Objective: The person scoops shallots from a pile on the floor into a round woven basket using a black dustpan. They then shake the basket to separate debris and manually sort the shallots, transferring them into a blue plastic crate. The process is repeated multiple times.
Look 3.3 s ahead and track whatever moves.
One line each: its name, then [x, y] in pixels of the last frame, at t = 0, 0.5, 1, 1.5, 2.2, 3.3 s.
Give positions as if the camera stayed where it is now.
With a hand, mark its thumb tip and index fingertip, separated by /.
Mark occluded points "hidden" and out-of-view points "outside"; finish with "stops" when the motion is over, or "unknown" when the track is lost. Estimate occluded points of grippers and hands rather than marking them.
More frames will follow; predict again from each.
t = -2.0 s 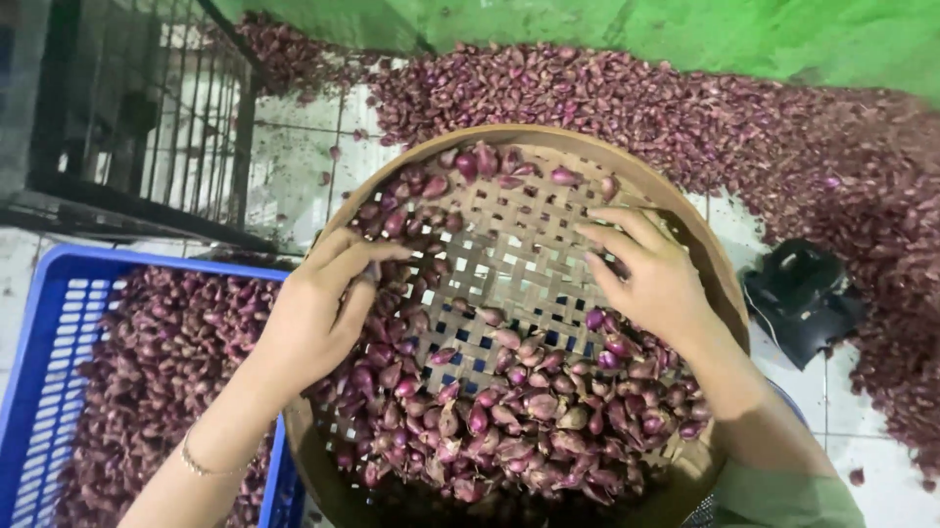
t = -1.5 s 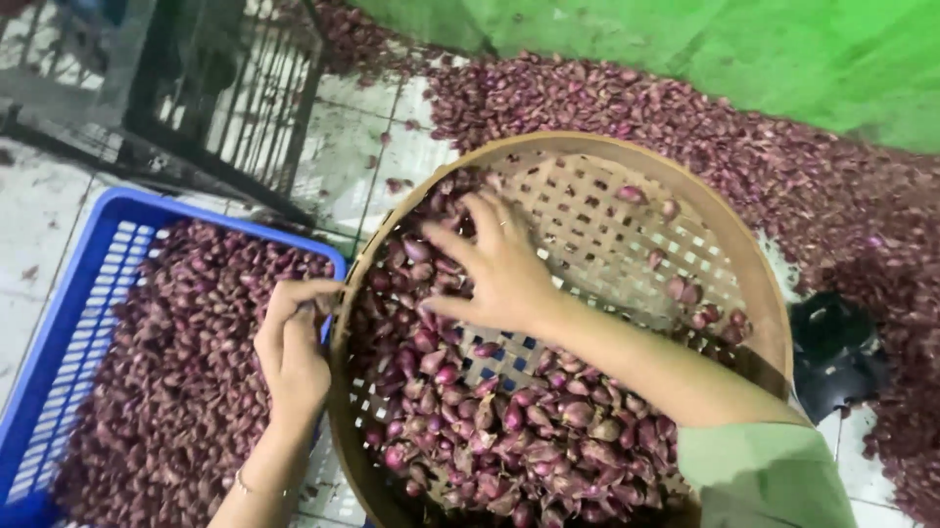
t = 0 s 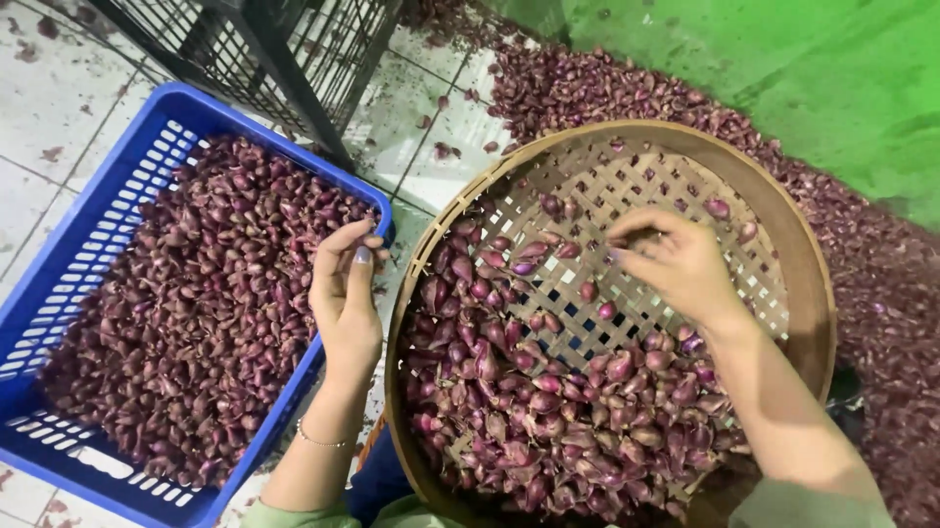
batch of purple shallots: [555, 403] [555, 403] [555, 403] [555, 403] [555, 403] [598, 393]
left hand: [359, 247]/[363, 218] [341, 270]/[337, 238] [332, 280]/[329, 251] [321, 289]/[317, 261] [496, 309]/[508, 290] [517, 278]/[525, 276]
right hand: [620, 251]/[614, 232] [496, 233]/[495, 215] [491, 221]/[491, 217] [586, 248]/[578, 246] [812, 501]/[780, 513] [552, 430]/[550, 400]

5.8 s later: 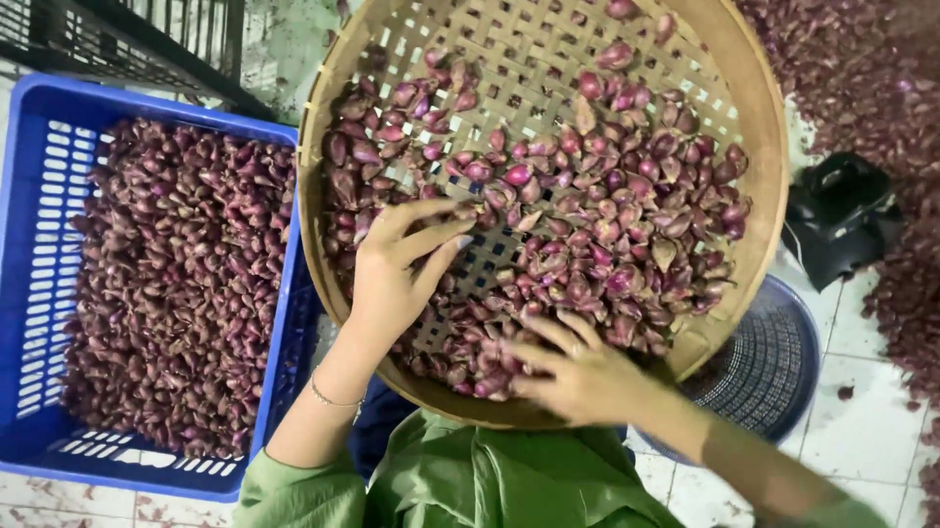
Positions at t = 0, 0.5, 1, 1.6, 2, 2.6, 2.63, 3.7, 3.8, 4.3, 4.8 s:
batch of purple shallots: [566, 235] [533, 247] [529, 225] stops
left hand: [463, 241]/[471, 222] [494, 393]/[521, 375] [442, 234]/[447, 221] [474, 279]/[470, 254] [486, 263]/[479, 254] [335, 287]/[325, 280] [306, 285]/[293, 280] [348, 278]/[331, 263] [355, 270]/[339, 264] [410, 318]/[405, 322] [332, 340]/[320, 308]
right hand: [546, 369]/[533, 361] [572, 142]/[578, 117] [610, 279]/[610, 274] [589, 307]/[588, 301] [745, 421]/[737, 369] [697, 237]/[701, 207] [690, 229]/[695, 200] [504, 235]/[490, 235] [539, 223]/[526, 225] [451, 331]/[441, 300] [396, 248]/[385, 219]

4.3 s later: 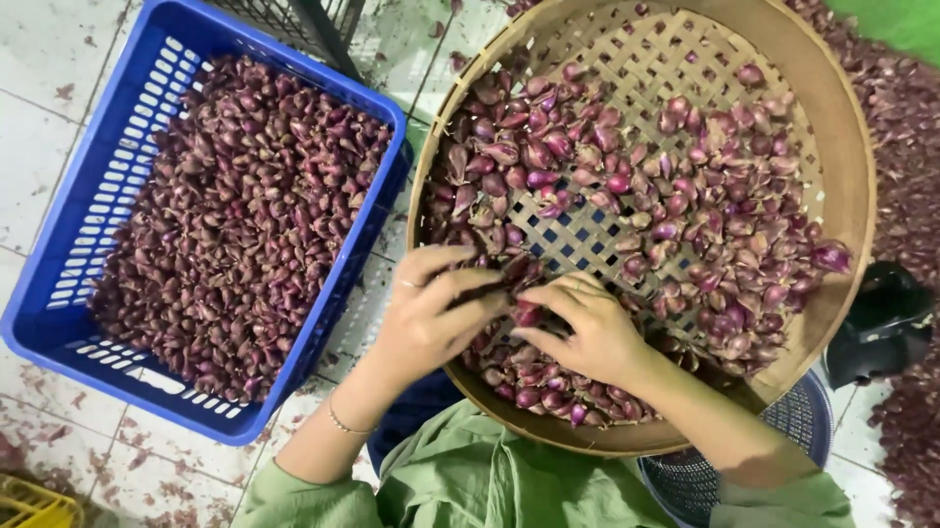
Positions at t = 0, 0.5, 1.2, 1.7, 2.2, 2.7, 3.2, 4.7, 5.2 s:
left hand: [496, 305]/[487, 308] [388, 311]/[386, 277] [516, 315]/[500, 288] [496, 290]/[497, 275] [527, 285]/[521, 237] [561, 336]/[564, 294] [573, 306]/[600, 308] [489, 319]/[513, 289] [365, 309]/[336, 255]
right hand: [522, 328]/[522, 296] [491, 238]/[490, 208] [556, 288]/[552, 269] [819, 250]/[803, 235] [544, 397]/[534, 374] [578, 350]/[581, 312] [744, 266]/[772, 246] [762, 324]/[781, 317] [732, 244]/[741, 223]

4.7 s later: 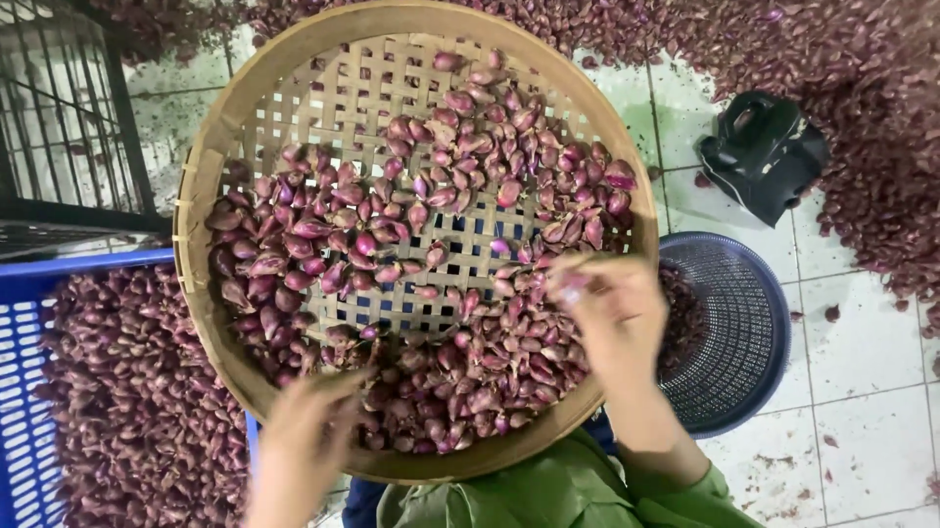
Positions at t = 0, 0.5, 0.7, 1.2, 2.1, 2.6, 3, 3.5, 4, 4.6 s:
batch of purple shallots: [426, 271] [426, 271] [426, 271] [426, 271] [426, 271] [426, 271] [426, 271] [432, 270] [428, 280] [430, 292]
left hand: [349, 412]/[350, 375] [263, 452]/[216, 417] [243, 422]/[198, 380] [430, 332]/[409, 282] [561, 316]/[570, 259] [526, 288]/[539, 286] [410, 263]/[405, 248] [369, 239]/[347, 208] [439, 319]/[383, 250] [461, 412]/[460, 364]
right hand: [563, 288]/[567, 278] [512, 224]/[502, 204] [474, 193]/[460, 171] [461, 292]/[455, 289] [582, 285]/[550, 285] [691, 306]/[683, 299] [533, 271]/[557, 218] [420, 404]/[398, 379] [505, 314]/[491, 312] [236, 309]/[230, 222]

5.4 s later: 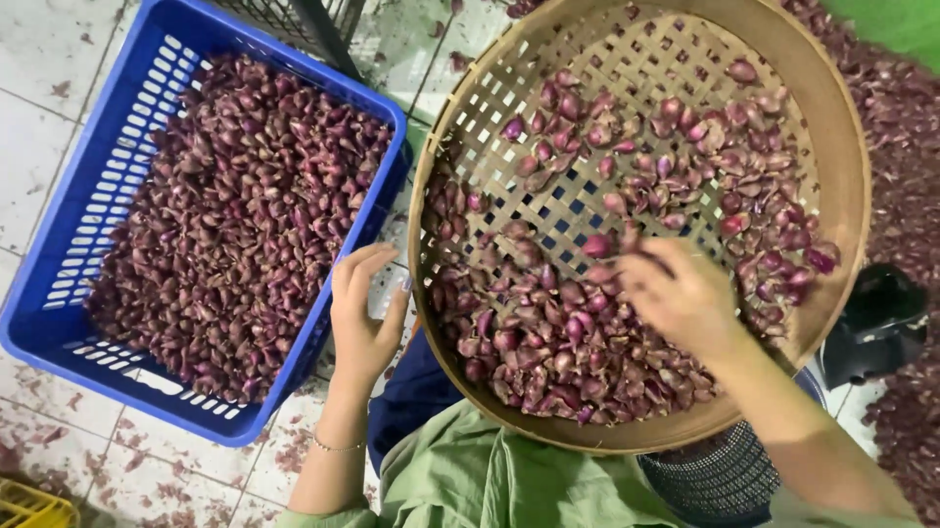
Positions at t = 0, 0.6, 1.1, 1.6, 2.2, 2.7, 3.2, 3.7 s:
round woven bamboo basket: [640, 217] [639, 224] [633, 231] [624, 229] [593, 226] [271, 266] outside outside
batch of purple shallots: [602, 279] [602, 279] [602, 279] [611, 288] [619, 160] [285, 155] [114, 271] [191, 181]
left hand: [402, 277]/[397, 253] [411, 274]/[408, 242] [410, 262]/[410, 221] [404, 192]/[411, 159] [393, 227]/[386, 152] [48, 392]/outside outside outside
right hand: [619, 282]/[620, 270] [702, 254]/[707, 250] [839, 278]/[864, 261] [875, 278]/[854, 260] [827, 257]/[853, 180] [529, 190]/[526, 102] [304, 274]/[293, 238] [297, 222]/[307, 258]

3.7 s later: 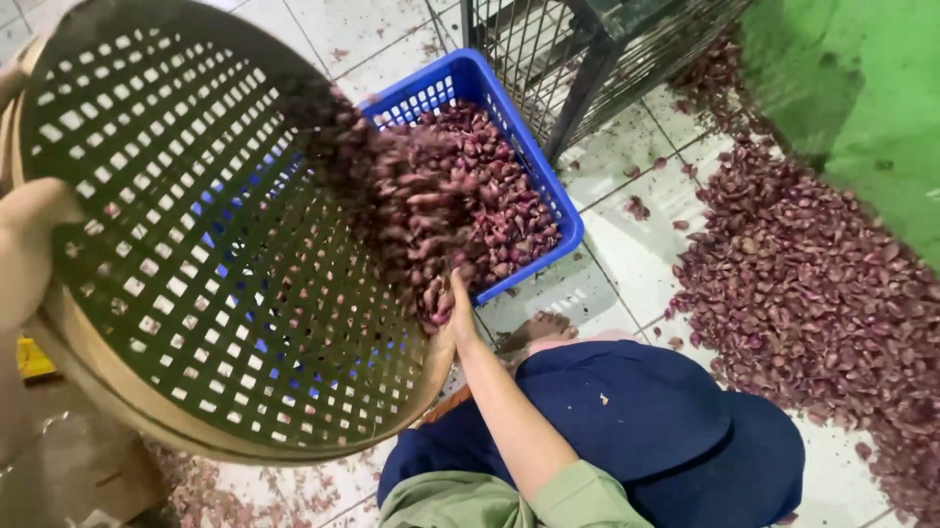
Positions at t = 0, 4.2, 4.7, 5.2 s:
round woven bamboo basket: [228, 235] hidden hidden [635, 239]
black plastic dustpan scoop: hidden [772, 493] [701, 519] [782, 390]
right hand: [452, 271]/[440, 300] outside outside [786, 400]/[780, 399]

